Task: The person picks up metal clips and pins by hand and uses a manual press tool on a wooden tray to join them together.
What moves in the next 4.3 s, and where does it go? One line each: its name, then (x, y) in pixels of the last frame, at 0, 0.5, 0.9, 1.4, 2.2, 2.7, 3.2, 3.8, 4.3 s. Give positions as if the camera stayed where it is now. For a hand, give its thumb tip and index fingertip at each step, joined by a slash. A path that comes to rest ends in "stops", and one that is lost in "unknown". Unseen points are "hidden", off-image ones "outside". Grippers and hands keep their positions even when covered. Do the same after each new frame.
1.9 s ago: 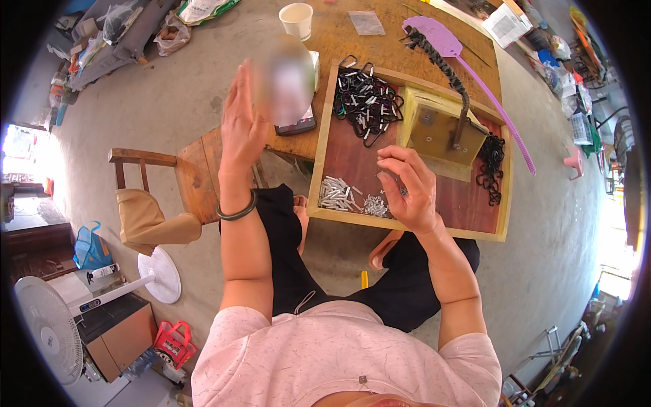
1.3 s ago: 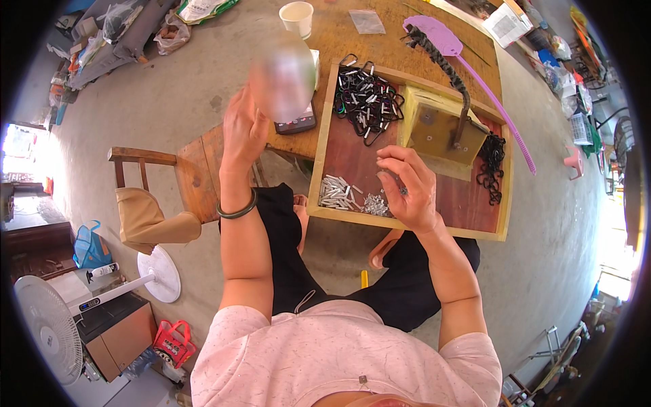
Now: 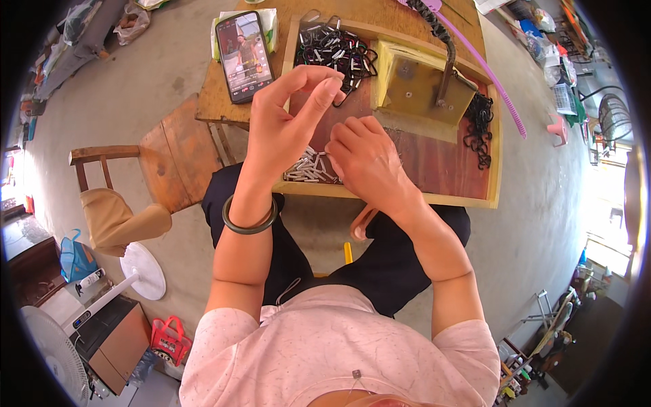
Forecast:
small silver clip gate tube: (342, 78) (366, 149) (367, 127) (378, 128) (365, 127) (395, 142) (386, 155) (384, 154) (390, 150)
left hand: (331, 83)/(335, 79) (352, 155)/(359, 143) (356, 129)/(372, 115) (365, 132)/(377, 122) (355, 135)/(363, 126) (392, 151)/(392, 139) (378, 159)/(383, 152) (377, 160)/(381, 151) (383, 155)/(385, 145)
right hand: (337, 156)/(338, 153) (368, 155)/(370, 143) (465, 164)/(466, 156) (403, 340)/(408, 336) (395, 340)/(407, 337) (452, 196)/(456, 191) (405, 183)/(406, 176) (435, 178)/(440, 174) (432, 173)/(433, 172)

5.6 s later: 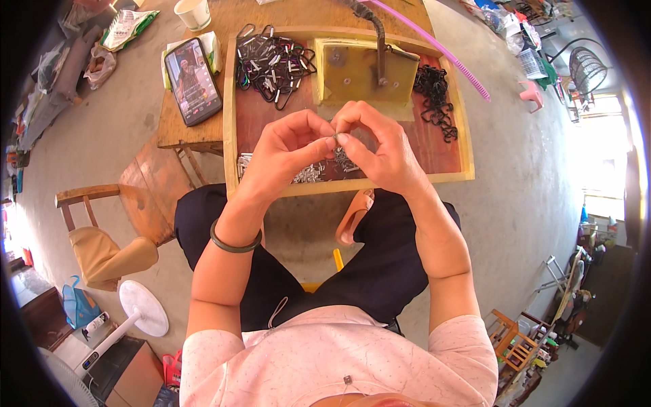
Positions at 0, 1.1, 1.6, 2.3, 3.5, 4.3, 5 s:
small silver clip gate tube: (334, 137) (292, 120) (300, 125) (325, 134) (328, 140) (335, 142) (326, 134)
left hand: (331, 143)/(332, 138) (291, 116)/(290, 118) (301, 126)/(299, 121) (317, 139)/(317, 132) (324, 145)/(322, 135) (324, 144)/(325, 139) (320, 141)/(320, 134)

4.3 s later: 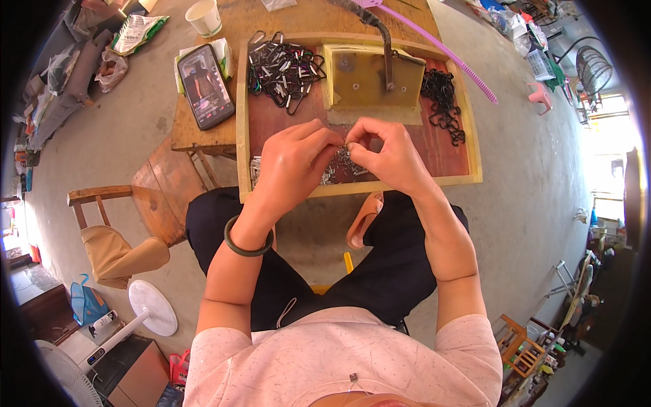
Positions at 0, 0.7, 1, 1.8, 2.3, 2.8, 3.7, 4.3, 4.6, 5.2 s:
black carabiner hook body: hidden hidden hidden hidden hidden hidden (435, 109) (388, 109) (368, 86) (385, 62)
small silver clip gate tube: (344, 146) (334, 138) (337, 134) (344, 60) stops
left hand: (333, 148)/(334, 143) (329, 144)/(330, 138) (333, 142)/(333, 134) (292, 92)/(288, 85) (262, 79)/(262, 75) (234, 81)/(244, 79) (382, 196)/(370, 182) (376, 200)/(359, 192) (352, 126)/(347, 118) (375, 73)/(373, 76)
right hand: (352, 148)/(353, 147) (355, 137)/(352, 125) (349, 138)/(345, 129) (351, 50)/(347, 52) (315, 103)/(306, 97) (370, 105)/(371, 105) (436, 121)/(438, 117) (388, 127)/(383, 117) (369, 110)/(368, 102) (380, 84)/(380, 70)

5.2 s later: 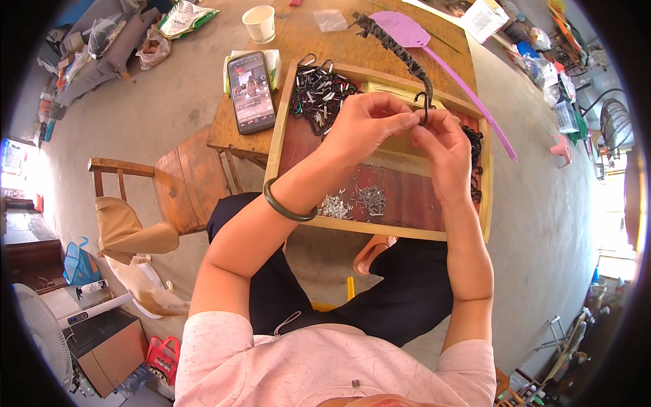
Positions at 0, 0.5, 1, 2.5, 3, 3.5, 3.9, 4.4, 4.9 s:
press lever with black wrapped handle: (401, 53) (401, 53) (401, 53) (405, 55) (402, 55) (358, 79) (386, 86) (375, 81) (373, 84)
black carabiner hook body: (422, 107) (411, 112) (413, 112) (387, 103) stops
left hand: (412, 117)/(409, 119) (401, 120)/(395, 123) (387, 86)/(380, 94) (380, 108)/(368, 107) (380, 111)/(356, 123) (383, 116)/(357, 126) (377, 112)/(374, 85) (368, 109)/(348, 81) (377, 114)/(349, 85)
right hand: (415, 127)/(416, 114) (407, 132)/(414, 93) (406, 123)/(415, 91) (387, 116)/(394, 90) (389, 116)/(394, 90) (392, 99)/(387, 72) (390, 101)/(382, 76) stops

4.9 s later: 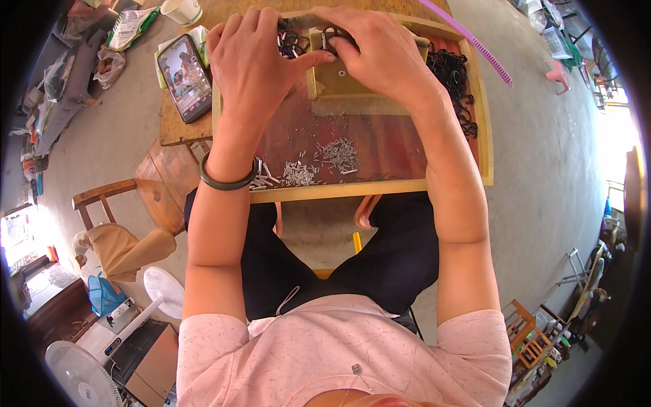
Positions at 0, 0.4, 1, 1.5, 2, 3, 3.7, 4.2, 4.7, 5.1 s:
right hand: (335, 37)/(318, 13) (335, 37)/(317, 13) (339, 41)/(337, 13) (340, 134)/(337, 128) (321, 153)/(319, 149) (315, 155)/(316, 151) (344, 35)/(339, 30) (341, 37)/(336, 30) (341, 43)/(335, 33) (343, 32)/(337, 9)

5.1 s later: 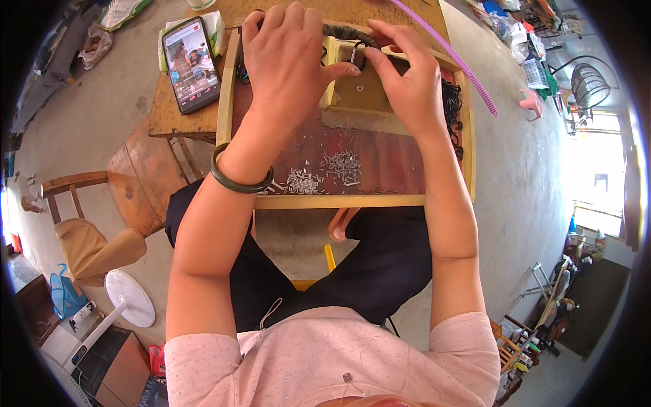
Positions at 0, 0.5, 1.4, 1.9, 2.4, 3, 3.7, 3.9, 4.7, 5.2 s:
press lever with black wrapped handle: (334, 32) (335, 32) (337, 27) (404, 14) stops
small silver clip gate tube: (353, 55) (353, 55) (357, 54) (366, 59) hidden hidden hidden hidden hidden hidden
small silver clip gate tube: (352, 184) (352, 184) (352, 184) (352, 184) (352, 184) (354, 177) (390, 136) (387, 127) (386, 116) (386, 114)
left hand: (350, 67)/(317, 33) (350, 66)/(317, 35) (347, 66)/(320, 22) (347, 66)/(319, 2) (357, 67)/(326, 29) (361, 110)/(352, 89) (372, 138)/(382, 126) (372, 132)/(378, 122) (377, 121)/(375, 114) (376, 116)/(373, 110)
right hand: (370, 49)/(370, 26) (357, 47)/(360, 32) (364, 44)/(367, 31) (377, 59)/(374, 54) (367, 181)/(363, 171) (367, 177)/(370, 171) (405, 159)/(404, 146) (398, 171)/(395, 165) (384, 153)/(384, 148) (401, 112)/(395, 101)

